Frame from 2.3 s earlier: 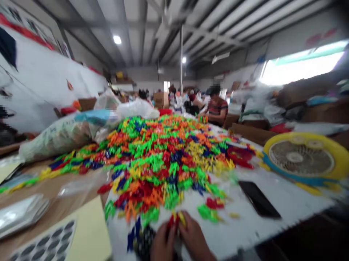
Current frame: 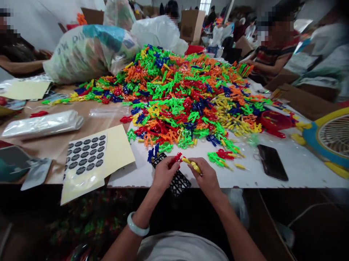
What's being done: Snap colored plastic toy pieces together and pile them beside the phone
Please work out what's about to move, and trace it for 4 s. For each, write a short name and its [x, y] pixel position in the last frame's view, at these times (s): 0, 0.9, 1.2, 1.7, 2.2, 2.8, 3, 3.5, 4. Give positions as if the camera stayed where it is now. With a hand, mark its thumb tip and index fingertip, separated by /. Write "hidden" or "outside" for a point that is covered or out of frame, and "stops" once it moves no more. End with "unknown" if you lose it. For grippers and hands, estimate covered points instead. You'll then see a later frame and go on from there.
red plastic figure: [176, 159] [184, 165] [193, 164] [213, 161] [213, 161] hidden hidden hidden hidden
green plastic figure: hidden [167, 146] [167, 146] [167, 146] [182, 145] [179, 149] [181, 147] [194, 152] [190, 149]
handful of yellow plastic pegs: [194, 167] [199, 168] [211, 159] [197, 143] [197, 143] [186, 156] [187, 157] [210, 156] [193, 144]
left hand: [181, 162]/[181, 160] [184, 165]/[187, 165] [192, 165]/[193, 161] [187, 146]/[185, 142] [181, 149]/[181, 150] [181, 157]/[182, 155] [181, 157]/[183, 156] [195, 164]/[196, 163] [170, 146]/[170, 146]
right hand: [190, 166]/[187, 161] [196, 169]/[193, 167] [208, 161]/[205, 161] [198, 143]/[194, 139] [199, 145]/[195, 142] [189, 156]/[183, 153] [191, 156]/[185, 155] [207, 157]/[203, 156] [196, 144]/[193, 144]

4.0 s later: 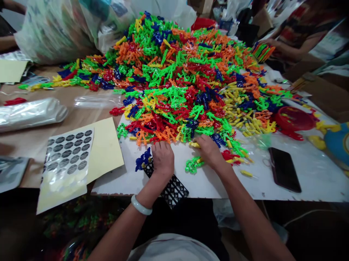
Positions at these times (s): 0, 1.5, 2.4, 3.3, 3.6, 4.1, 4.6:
green plastic figure: hidden [178, 153] [182, 159] stops
blue plastic figure: hidden hidden hidden [177, 155] [177, 155] [179, 155] [202, 144]
handful of yellow plastic pegs: [194, 145] [198, 158] [223, 145] [192, 162] [192, 160] [193, 160] [231, 141]
left hand: [166, 148]/[166, 147] [178, 155]/[178, 154] [178, 153]/[176, 147] [180, 154]/[181, 154] [180, 156]/[182, 155] [183, 153]/[183, 153] [180, 181]/[187, 175]
right hand: [197, 145]/[194, 144] [188, 157]/[188, 162] [220, 147]/[224, 144] [187, 165]/[193, 163] [188, 160]/[194, 162] [190, 161]/[195, 161] [229, 141]/[233, 140]

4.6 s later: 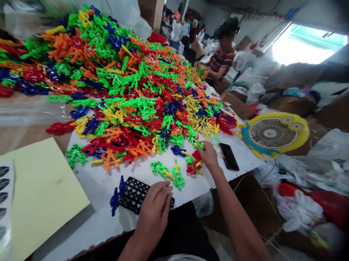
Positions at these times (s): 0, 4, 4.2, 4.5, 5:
orange plastic figure: hidden [140, 169] [146, 163] [151, 163] [153, 170]
handful of yellow plastic pegs: [200, 145] hidden [159, 173] [168, 161] [173, 176]
left hand: [169, 197]/[174, 188] [131, 177]/[132, 171] [140, 177]/[143, 171] [139, 178]/[136, 167] [159, 178]/[159, 177]

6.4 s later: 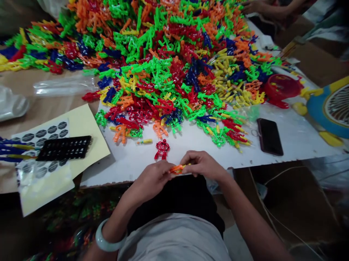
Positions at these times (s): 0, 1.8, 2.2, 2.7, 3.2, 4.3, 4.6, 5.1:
orange plastic figure: [177, 170] [203, 140] stops
red plastic robot figure: [162, 150] [163, 142] [163, 141] hidden hidden [163, 148] stops
bunch of assembled plastic figures: [229, 133] [229, 133] [229, 133] [229, 133] [229, 133] [229, 133] [218, 141] [231, 131]
left hand: [174, 174]/[178, 172] [163, 147]/[159, 136] [164, 144]/[159, 132] [225, 104]/[231, 98] [247, 121]/[255, 115] [222, 110]/[221, 109] [215, 108]/[216, 107] [217, 109]/[217, 107]
right hand: [183, 170]/[183, 167] [203, 87]/[211, 77] [233, 104]/[226, 95] [258, 123]/[251, 121] [261, 131]/[253, 129] [240, 125]/[232, 118] [217, 116]/[214, 115] [240, 114]/[239, 109]

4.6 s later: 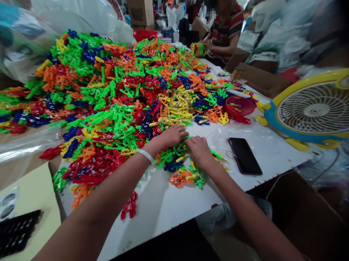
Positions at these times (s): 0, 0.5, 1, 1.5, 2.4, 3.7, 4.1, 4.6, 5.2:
orange plastic figure: [179, 178] [179, 178] [179, 178] [171, 182] [226, 146] stops
red plastic robot figure: [130, 206] [130, 206] [130, 206] [130, 206] [130, 206] [120, 204] hidden hidden hidden
red plastic robot figure: hidden [176, 152] [176, 152] [176, 152] [176, 152] [141, 205] stops
green plastic figure: hidden hidden hidden [167, 164] [167, 164] [152, 212] [146, 213] [138, 210] [132, 213]
yellow plastic peg: hidden hidden hidden hidden hidden hidden hidden [168, 169] [144, 208]
bunch of assembled plastic figures: [198, 170] [204, 161] [205, 163] [205, 158] [208, 148] [211, 153] stops
left hand: [185, 139]/[187, 136] [187, 139]/[188, 135] [188, 141]/[188, 135] [187, 141]/[188, 135] [174, 152]/[176, 143] [150, 214]/[143, 198] [148, 218]/[141, 200] [139, 212]/[138, 208] [139, 218]/[142, 206]
right hand: [188, 147]/[186, 146] [203, 147]/[201, 142] [191, 160]/[189, 159] [178, 184]/[177, 175] [196, 158]/[197, 148] [154, 201]/[143, 194] [163, 169]/[154, 159] [169, 165]/[166, 163] [148, 211]/[147, 202]

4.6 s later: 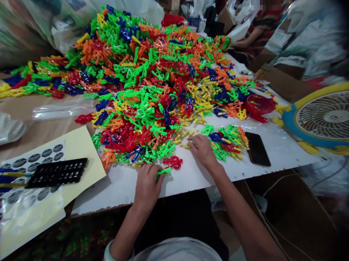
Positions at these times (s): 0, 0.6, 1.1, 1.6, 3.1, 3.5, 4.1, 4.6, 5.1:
red plastic figure: hidden hidden hidden hidden hidden [131, 142] [143, 154] [164, 166] [168, 176]
yellow plastic peg: [188, 146] [175, 165] [174, 167] [175, 172] hidden hidden hidden hidden hidden
yellow plastic pegs: hidden hidden hidden hidden [193, 136] [197, 132] [189, 133] [178, 169] [187, 172]
left hand: [165, 172]/[163, 170] [171, 171]/[170, 166] [170, 170]/[169, 165] [170, 178]/[172, 173] unknown
right hand: [190, 143]/[187, 142] [178, 168]/[178, 161] [179, 171]/[176, 166] [178, 173]/[176, 168] [196, 134]/[197, 136] [198, 135]/[197, 135] [191, 135]/[193, 135] [180, 171]/[175, 167] [180, 176]/[176, 174]

